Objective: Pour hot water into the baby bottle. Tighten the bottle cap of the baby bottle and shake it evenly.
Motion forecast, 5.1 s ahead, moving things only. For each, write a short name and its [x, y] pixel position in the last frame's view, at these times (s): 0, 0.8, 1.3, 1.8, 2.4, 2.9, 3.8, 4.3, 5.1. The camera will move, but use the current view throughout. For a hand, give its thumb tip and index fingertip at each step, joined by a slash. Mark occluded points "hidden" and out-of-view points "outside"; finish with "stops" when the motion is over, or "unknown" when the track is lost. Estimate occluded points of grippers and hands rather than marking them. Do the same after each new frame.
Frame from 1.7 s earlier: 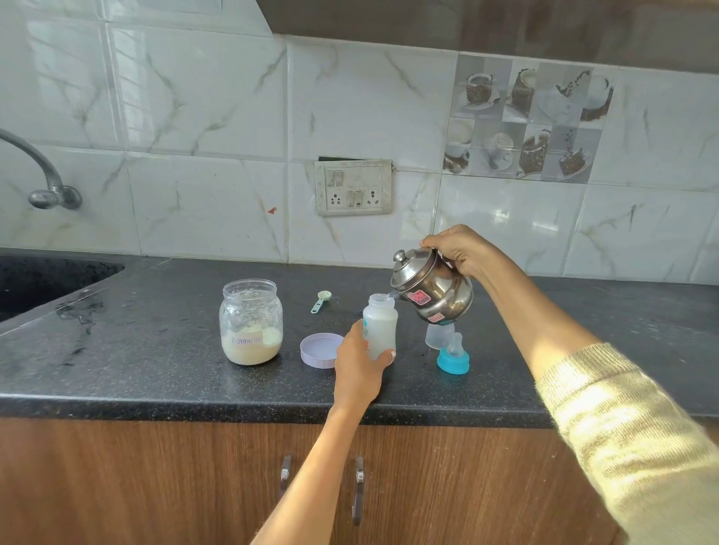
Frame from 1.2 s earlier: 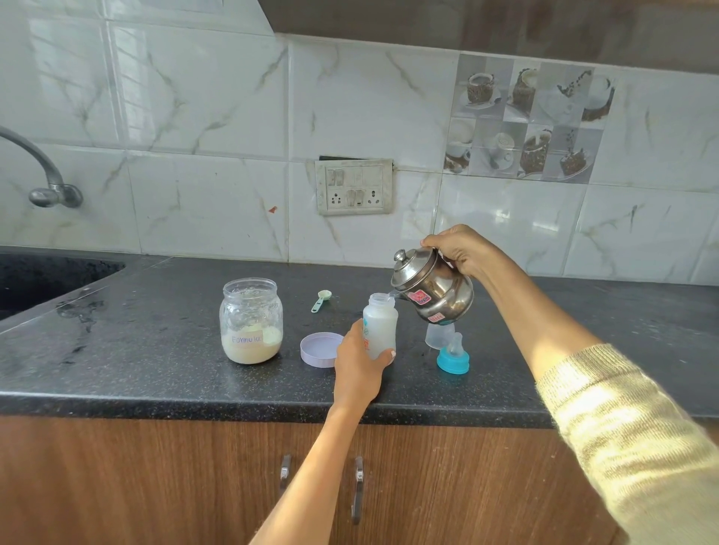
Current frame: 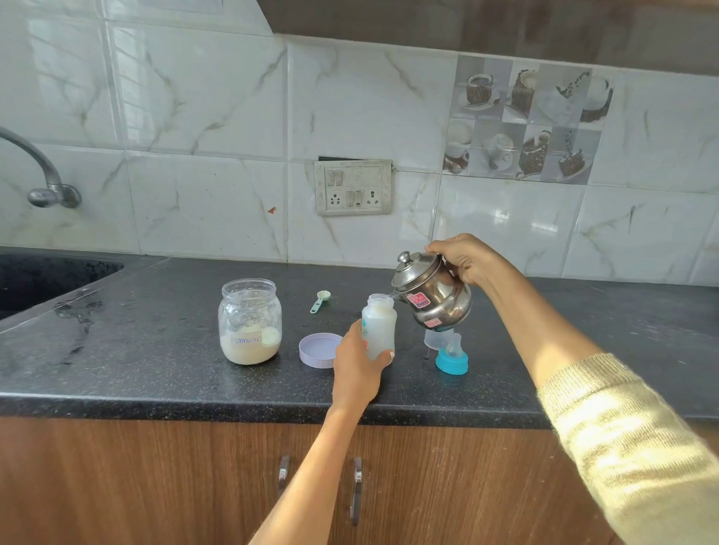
steel kettle with pink stickers: [433, 292] [414, 296] [385, 289] [380, 286] stops
teal bottle ring with nipple: [452, 358] [452, 358] [452, 358] [452, 358] [452, 358] [452, 357] [379, 293] [380, 302] [383, 303]
right hand: [422, 252]/[427, 256] [419, 265]/[420, 268] [394, 274]/[395, 274] [394, 274]/[396, 274] [410, 258]/[416, 260] [448, 363]/[438, 341] [385, 301]/[359, 287] [386, 306]/[360, 293] [354, 307]/[369, 290]

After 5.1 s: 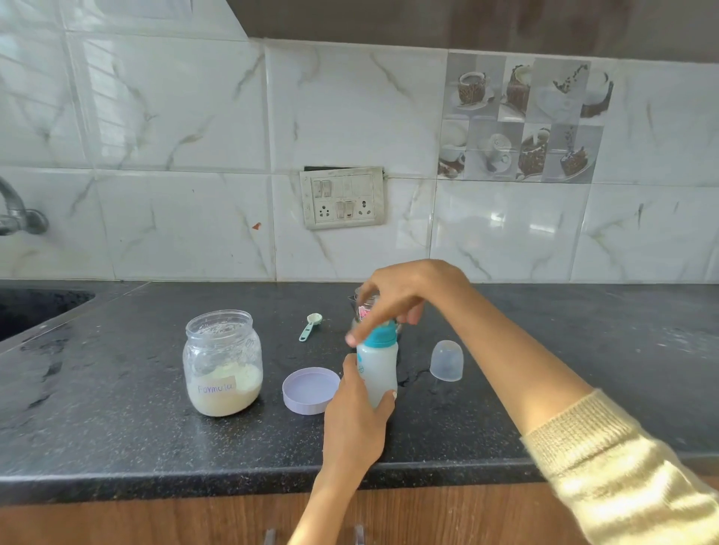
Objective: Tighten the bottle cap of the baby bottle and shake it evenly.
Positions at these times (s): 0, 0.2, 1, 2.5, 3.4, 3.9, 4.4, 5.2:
translucent baby bottle: [377, 371] [378, 369] [376, 369] [378, 368] [377, 369] [378, 368] [379, 369] [386, 340]
teal bottle ring with nipple: [380, 333] [379, 332] [378, 337] [377, 333] [377, 333] [377, 333] [377, 333] [387, 298]
clear dome bottle cap: [447, 361] [447, 361] [447, 361] [384, 282] [376, 317] [376, 315] [378, 321] [388, 280]
left hand: [390, 385]/[365, 355] [391, 384]/[365, 351] [389, 385]/[367, 361] [390, 384]/[368, 358] [389, 385]/[365, 357] [389, 383]/[365, 357] [391, 387]/[365, 357] [406, 402]/[340, 354]
right hand: [344, 341]/[363, 316] [355, 339]/[382, 321] [357, 340]/[387, 324] [389, 289]/[375, 249] [361, 320]/[373, 292] [372, 322]/[356, 292] [345, 322]/[382, 295] [369, 327]/[381, 252]

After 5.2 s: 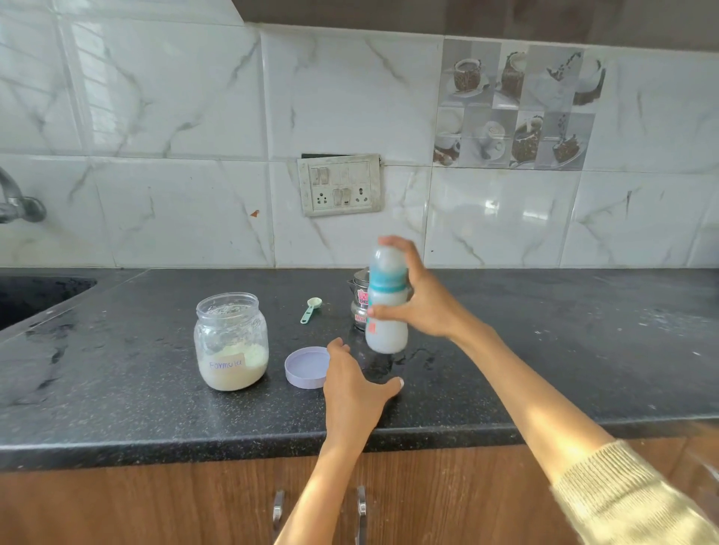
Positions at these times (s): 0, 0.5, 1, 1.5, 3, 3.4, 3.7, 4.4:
translucent baby bottle: [386, 320] [382, 323] [390, 320] [396, 328] [392, 338] [388, 321] [390, 346] [394, 333]
teal bottle ring with nipple: [388, 281] [382, 281] [396, 280] [395, 291] [389, 299] [401, 283] [386, 307] [391, 294]
clear dome bottle cap: [389, 264] [381, 264] [398, 263] [395, 273] [388, 279] [408, 266] [384, 289] [389, 275]
left hand: [405, 379]/[343, 336] [402, 381]/[345, 340] [404, 383]/[347, 343] [404, 381]/[351, 343] [404, 377]/[356, 341] stops
right hand: [371, 309]/[382, 238] [366, 309]/[376, 238] [374, 308]/[391, 241] [378, 316]/[390, 249] [374, 328]/[385, 260] [376, 316]/[398, 251] [371, 335]/[379, 267] [375, 317]/[387, 251]

